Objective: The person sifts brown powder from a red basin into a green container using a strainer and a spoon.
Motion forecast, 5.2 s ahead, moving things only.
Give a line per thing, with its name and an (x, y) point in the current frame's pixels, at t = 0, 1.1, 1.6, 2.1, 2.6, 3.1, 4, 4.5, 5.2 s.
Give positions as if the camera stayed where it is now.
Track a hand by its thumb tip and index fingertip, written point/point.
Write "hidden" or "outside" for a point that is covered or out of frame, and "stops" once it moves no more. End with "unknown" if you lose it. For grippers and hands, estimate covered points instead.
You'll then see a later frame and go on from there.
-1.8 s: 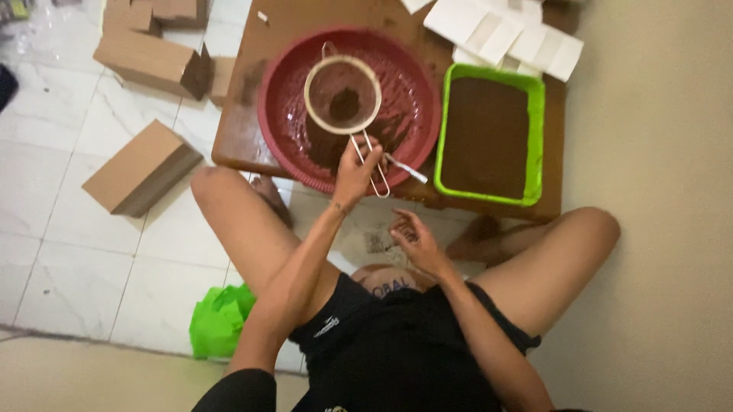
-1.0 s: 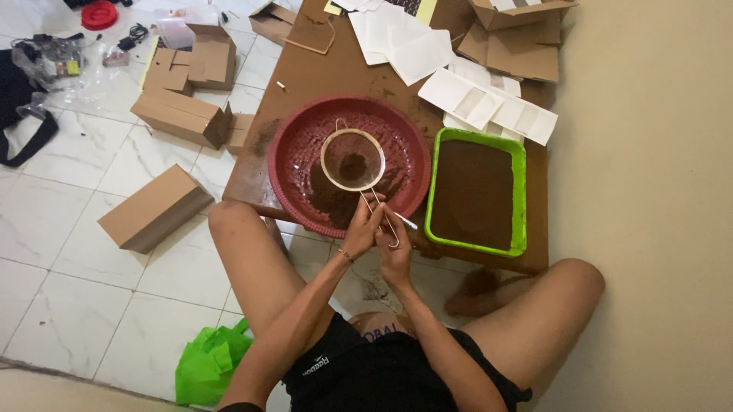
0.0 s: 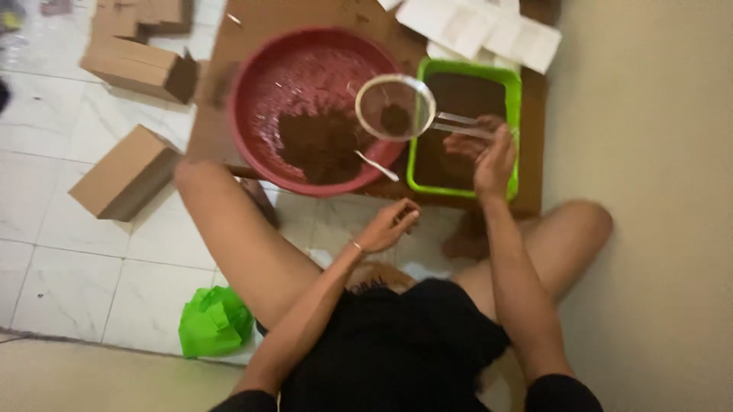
metal mesh strainer with wire handle: (396, 108) (496, 97) (494, 115) (492, 129) (498, 124) (494, 129) (500, 122) (496, 122) (498, 106)
left hand: (418, 214)/(420, 213) (412, 204)/(405, 177) (411, 206)/(406, 176) (406, 210)/(404, 179) (407, 209)/(407, 174) stops
right hand: (508, 130)/(482, 121) (600, 135)/(571, 126) (603, 148)/(574, 140) (605, 151)/(573, 146) (612, 150)/(579, 146) (611, 149)/(578, 146) (604, 150)/(577, 146) (600, 149)/(575, 145) (595, 137)/(573, 134)

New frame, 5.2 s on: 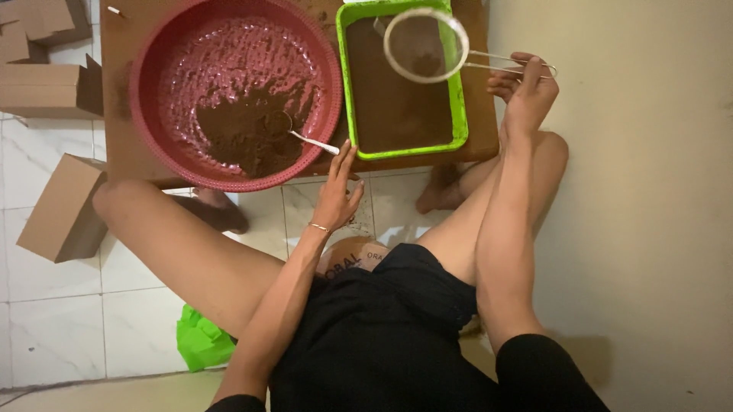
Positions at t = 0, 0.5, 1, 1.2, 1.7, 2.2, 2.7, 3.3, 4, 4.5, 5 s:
metal mesh strainer with wire handle: (426, 46) (412, 26) (406, 17) (405, 16) (397, 30) (399, 26) (408, 12) (395, 18) (400, 13) (398, 19) (417, 21)
right hand: (535, 58)/(511, 59) (518, 37)/(495, 36) (495, 34)/(478, 30) (495, 31)/(477, 27) (488, 31)/(472, 32) (495, 32)/(476, 32) (496, 33)/(481, 29) (488, 35)/(470, 31) (481, 36)/(464, 29) (491, 39)/(472, 36) (514, 43)/(495, 40)

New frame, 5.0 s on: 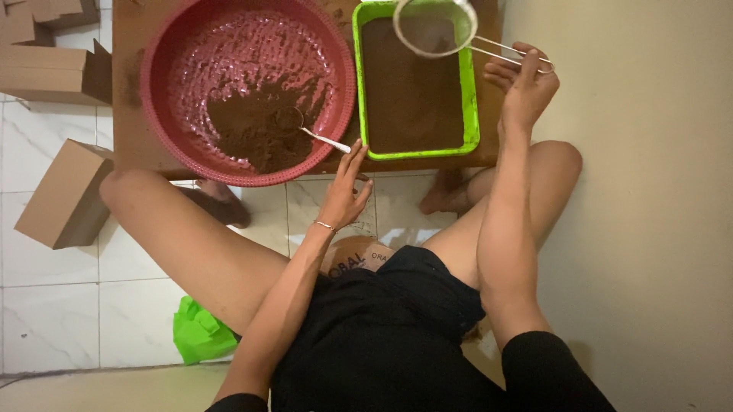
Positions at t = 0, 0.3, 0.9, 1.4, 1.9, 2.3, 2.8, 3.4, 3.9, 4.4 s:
metal mesh strainer with wire handle: (435, 24) (439, 46) (434, 73) (436, 71) (437, 71) (440, 71) outside (274, 69) (240, 94) (233, 102)
left hand: (372, 182)/(368, 144) (371, 181)/(367, 144) (370, 182)/(367, 144) (371, 181)/(367, 144) (371, 182)/(367, 144) (371, 181)/(368, 145) (372, 178)/(367, 154) (323, 123)/(333, 116) (206, 147)/(203, 129) (191, 148)/(198, 138)
right hand: (532, 51)/(512, 48) (555, 58)/(523, 59) (559, 60)/(522, 69) (558, 58)/(523, 67) (557, 61)/(523, 69) (560, 60)/(528, 69) (503, 61)/(509, 41) (327, 170)/(335, 137) (334, 193)/(333, 170) (332, 192)/(330, 173)

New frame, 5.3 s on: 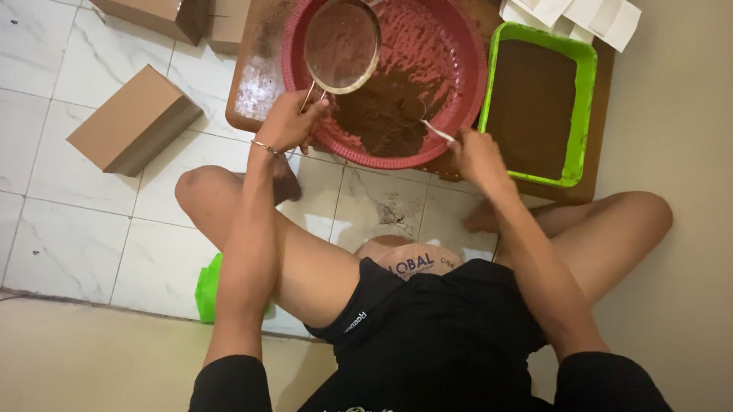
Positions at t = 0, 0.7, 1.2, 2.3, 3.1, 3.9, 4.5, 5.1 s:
metal mesh strainer with wire handle: (342, 46) (344, 54) (375, 78) (365, 60) (358, 61) (371, 69) (323, 42) (340, 39)
metal spoon: (434, 129) (441, 109) (401, 92) (450, 85) (458, 111) (433, 82) (360, 87) (377, 79)
left hand: (326, 105)/(326, 113) (332, 110)/(329, 112) (353, 125)/(348, 129) (340, 106)/(338, 120) (341, 106)/(338, 120) (345, 115)/(342, 132) (297, 71)/(317, 105) (304, 68)/(324, 95)
right hand: (449, 146)/(455, 141) (467, 120)/(455, 121) (426, 114)/(420, 102) (476, 108)/(467, 99) (482, 129)/(475, 122) (449, 100)/(443, 89) (382, 96)/(375, 92) (389, 92)/(387, 80)

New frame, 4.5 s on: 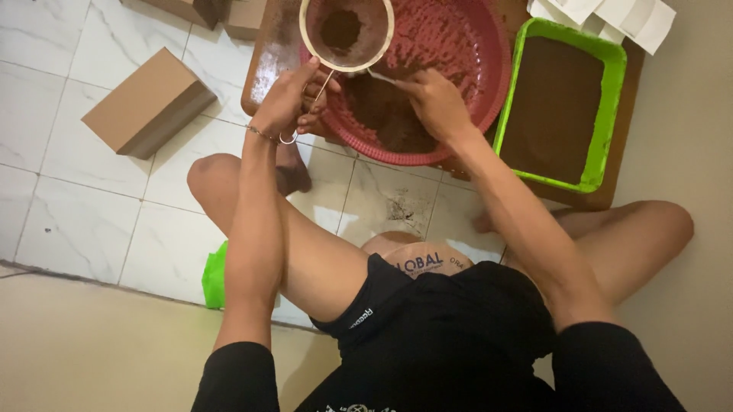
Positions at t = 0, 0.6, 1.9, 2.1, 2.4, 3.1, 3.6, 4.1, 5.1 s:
metal mesh strainer with wire handle: (347, 27) (366, 26) (362, 26) (358, 24) (363, 14) (344, 13) (364, 6) (352, 15) (358, 19)
metal spoon: (380, 77) (398, 69) (380, 68) (377, 89) (414, 108) (382, 102) (417, 65) (390, 83) (399, 78)
left hand: (319, 57)/(337, 94) (327, 55)/(346, 83) (326, 49)/(344, 86) (323, 54)/(343, 87) (328, 51)/(342, 76) (317, 51)/(334, 81) (333, 40)/(352, 76) (323, 47)/(341, 80) (330, 50)/(345, 82)
right hand: (402, 88)/(396, 82) (411, 83)/(409, 71) (387, 80)/(379, 67) (404, 104)/(393, 95) (442, 121)/(435, 115) (418, 111)/(398, 104) (443, 76)/(435, 65) (427, 91)/(408, 85) (438, 87)/(417, 80)

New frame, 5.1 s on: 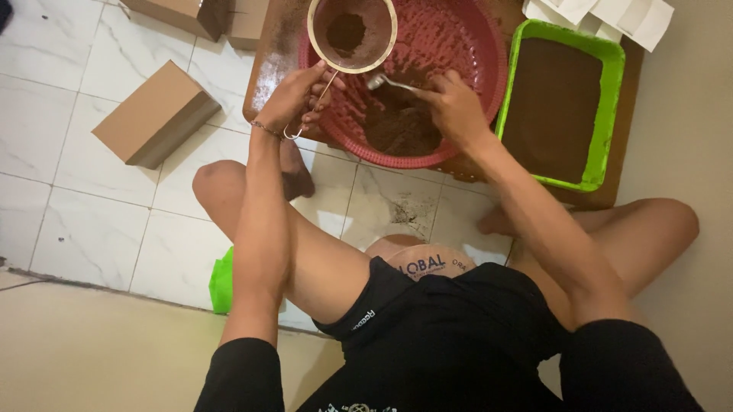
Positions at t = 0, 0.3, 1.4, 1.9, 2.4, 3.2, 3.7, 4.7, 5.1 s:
metal mesh strainer with wire handle: (353, 30) (355, 29) (370, 39) (376, 41) (382, 47) (383, 54) (393, 53) (392, 75) (403, 87)
metal spoon: (396, 85) (443, 106) (484, 90) (454, 119) (458, 110) (466, 132) (477, 120) (490, 90) (433, 93)
left hand: (327, 60)/(343, 90) (330, 62)/(346, 90) (347, 70)/(355, 97) (353, 73)/(360, 98) (361, 83)/(363, 107) (365, 86)/(363, 111) (365, 92)/(365, 112) (367, 107)/(363, 123) (369, 119)/(363, 132)
right hand: (436, 92)/(414, 86) (479, 120)/(464, 112) (506, 105)/(500, 97) (487, 129)/(478, 123) (495, 131)/(472, 122) (481, 144)/(478, 136) (499, 131)/(493, 125) (517, 114)/(512, 102) (463, 115)/(450, 106)

